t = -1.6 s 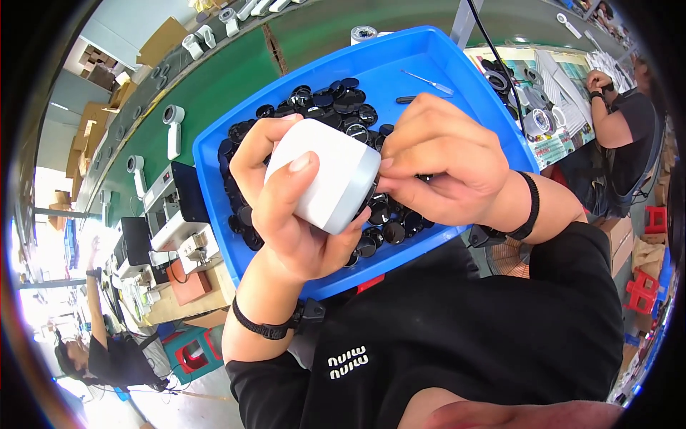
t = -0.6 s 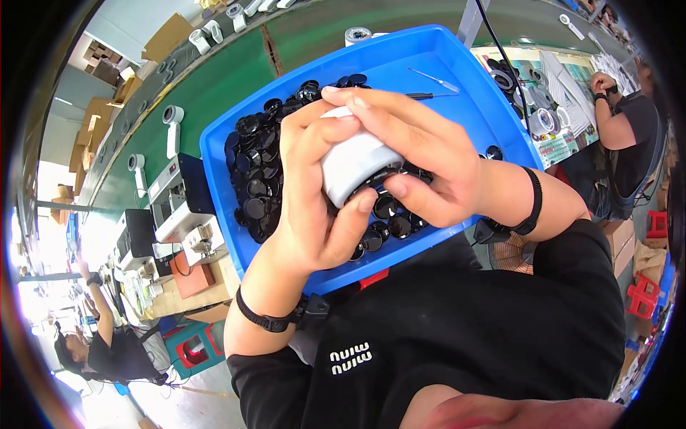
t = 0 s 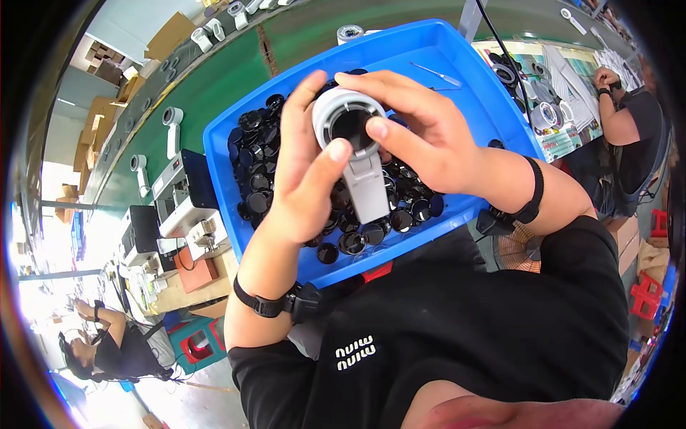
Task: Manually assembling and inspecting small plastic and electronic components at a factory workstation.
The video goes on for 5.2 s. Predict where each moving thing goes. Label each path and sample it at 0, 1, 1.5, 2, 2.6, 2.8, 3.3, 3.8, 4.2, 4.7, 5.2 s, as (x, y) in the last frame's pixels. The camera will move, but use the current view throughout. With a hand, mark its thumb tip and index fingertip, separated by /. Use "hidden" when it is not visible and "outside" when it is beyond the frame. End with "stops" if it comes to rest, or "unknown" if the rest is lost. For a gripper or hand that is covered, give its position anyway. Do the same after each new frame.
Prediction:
white handheld fan: (357, 150) (245, 51) (249, 68) stops
white handheld fan: (352, 34) (352, 34) (352, 34) outside (343, 117) (336, 117) (337, 126) (338, 142) (347, 151) stops
left hand: (343, 140)/(323, 77) (256, 58)/(237, 54) (334, 43)/(322, 38) (309, 12)/outside (320, 108)/(292, 40) (314, 113)/(307, 57) (307, 127)/(309, 70) (307, 151)/(317, 108) (316, 166)/(320, 125) (313, 165)/(316, 122) (318, 167)/(317, 125)
right hand: (373, 134)/(346, 87) (369, 57)/(377, 28) (409, 42)/(396, 37) (392, 23)/(403, 19) (345, 144)/(337, 126) (351, 145)/(343, 125) (356, 147)/(355, 134) (364, 160)/(357, 145) (376, 167)/(371, 153) (377, 168)/(374, 156) (383, 170)/(377, 152)

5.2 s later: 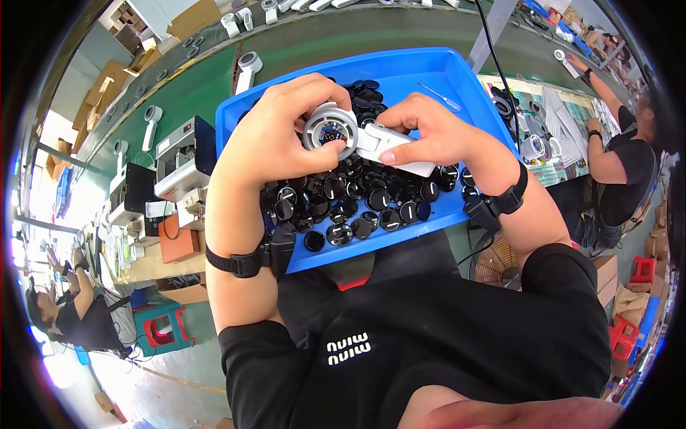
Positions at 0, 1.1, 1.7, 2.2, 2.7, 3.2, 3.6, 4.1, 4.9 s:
white handheld fan: (359, 139) (355, 120) (353, 113) (322, 79) (318, 78) (350, 85) (367, 95) (369, 100) (314, 70)
black round cap: hidden hidden hidden hidden hidden (382, 125) (388, 124) (388, 138) hidden
left hand: (331, 146)/(339, 109) (329, 120)/(350, 77) (335, 106)/(347, 72) (311, 50)/(292, 27) (324, 69)/(286, 26) (370, 133)/(325, 34) (392, 163)/(335, 42) (396, 163)/(345, 50) (331, 78)/(285, 32)
right hand: (385, 163)/(381, 149) (375, 150)/(376, 132) (369, 143)/(364, 127) (384, 144)/(378, 136) (396, 152)/(395, 139) (395, 135)/(397, 119) (401, 133)/(403, 121) (403, 145)/(407, 133) (463, 69)/(469, 64)

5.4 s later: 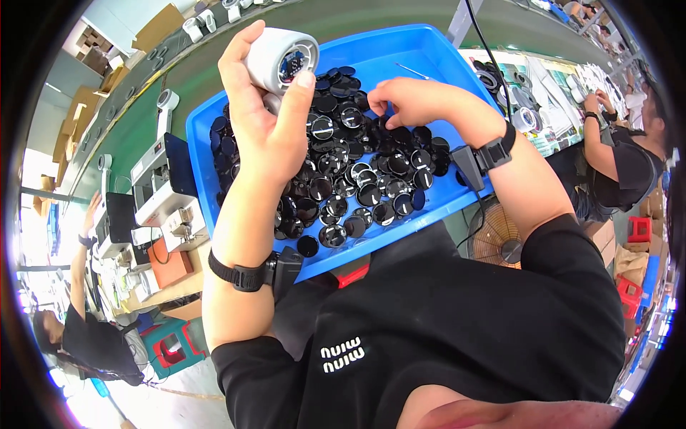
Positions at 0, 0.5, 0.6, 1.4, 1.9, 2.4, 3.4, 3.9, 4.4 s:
white handheld fan: (281, 64) (311, 80) (324, 80) (348, 91) (344, 92) (344, 108) (350, 116) (306, 54) (262, 56)
black round cap: hidden (373, 121) (369, 121) (372, 121) (375, 120) (388, 145) (348, 89) (310, 28) (270, 45)
left hand: (298, 74)/(254, 30) (349, 151)/(265, 33) (364, 165)/(285, 35) (375, 159)/(324, 51) (369, 140)/(332, 54) (373, 158)/(317, 69) (338, 84)/(328, 48) (316, 85)/(283, 56) (247, 71)/(236, 62)
right hand: (389, 124)/(384, 111) (386, 126)/(386, 118) (386, 124)/(384, 114) (392, 136)/(394, 124) (393, 129)/(402, 110) (384, 144)/(395, 120) (368, 98)/(339, 58) (382, 33)/(368, 37) (358, 54)/(364, 39)

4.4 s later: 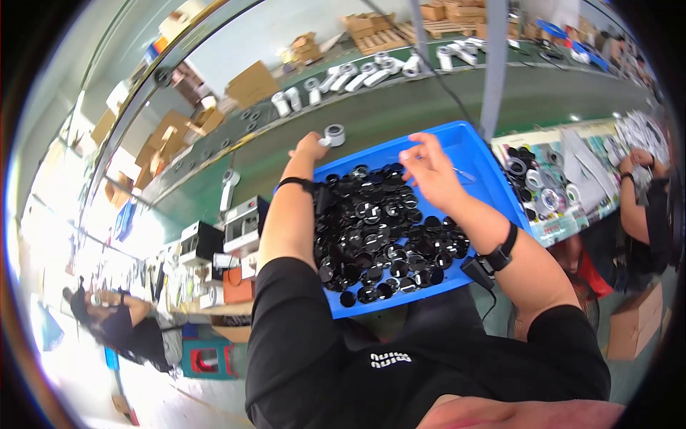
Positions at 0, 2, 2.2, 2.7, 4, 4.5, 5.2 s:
white handheld fan: (328, 138) (280, 189) stops
white handheld fan: hidden (384, 182) (374, 196) (377, 204) (350, 194) (344, 195) (366, 198)
black round cap: (334, 130) (283, 178) stops
left hand: (315, 152)/(306, 141) (363, 188)/(348, 144) (359, 195)/(350, 153) (365, 210)/(360, 171) (307, 160)/(324, 150) (307, 163)/(331, 152) (384, 240)/(354, 147)
right hand: (391, 158)/(399, 141) (387, 216)/(373, 206) (380, 235)/(369, 223) (384, 243)/(370, 231) (385, 206)/(392, 219) (416, 233)/(417, 223) (397, 220)/(389, 219)

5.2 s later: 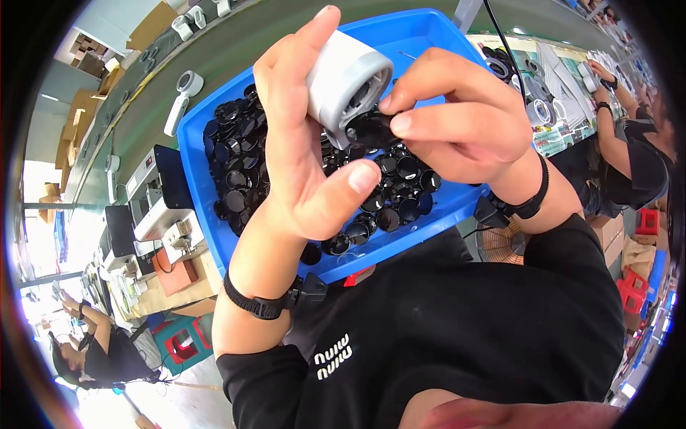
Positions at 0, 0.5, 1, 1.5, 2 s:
white handheld fan: (347, 84) (352, 87) (349, 88) (333, 98) (341, 109)
black round cap: (372, 130) (372, 129) (377, 132) (380, 144) (389, 155)
left hand: (408, 169)/(311, 6) (392, 170)/(318, 21) (389, 152)/(365, 46) (385, 146)/(311, 59) (399, 162)/(342, 71)
right hand: (394, 126)/(391, 123) (405, 121)/(396, 124) (394, 125)/(397, 118) (405, 140)/(414, 122) (399, 141)/(409, 121)

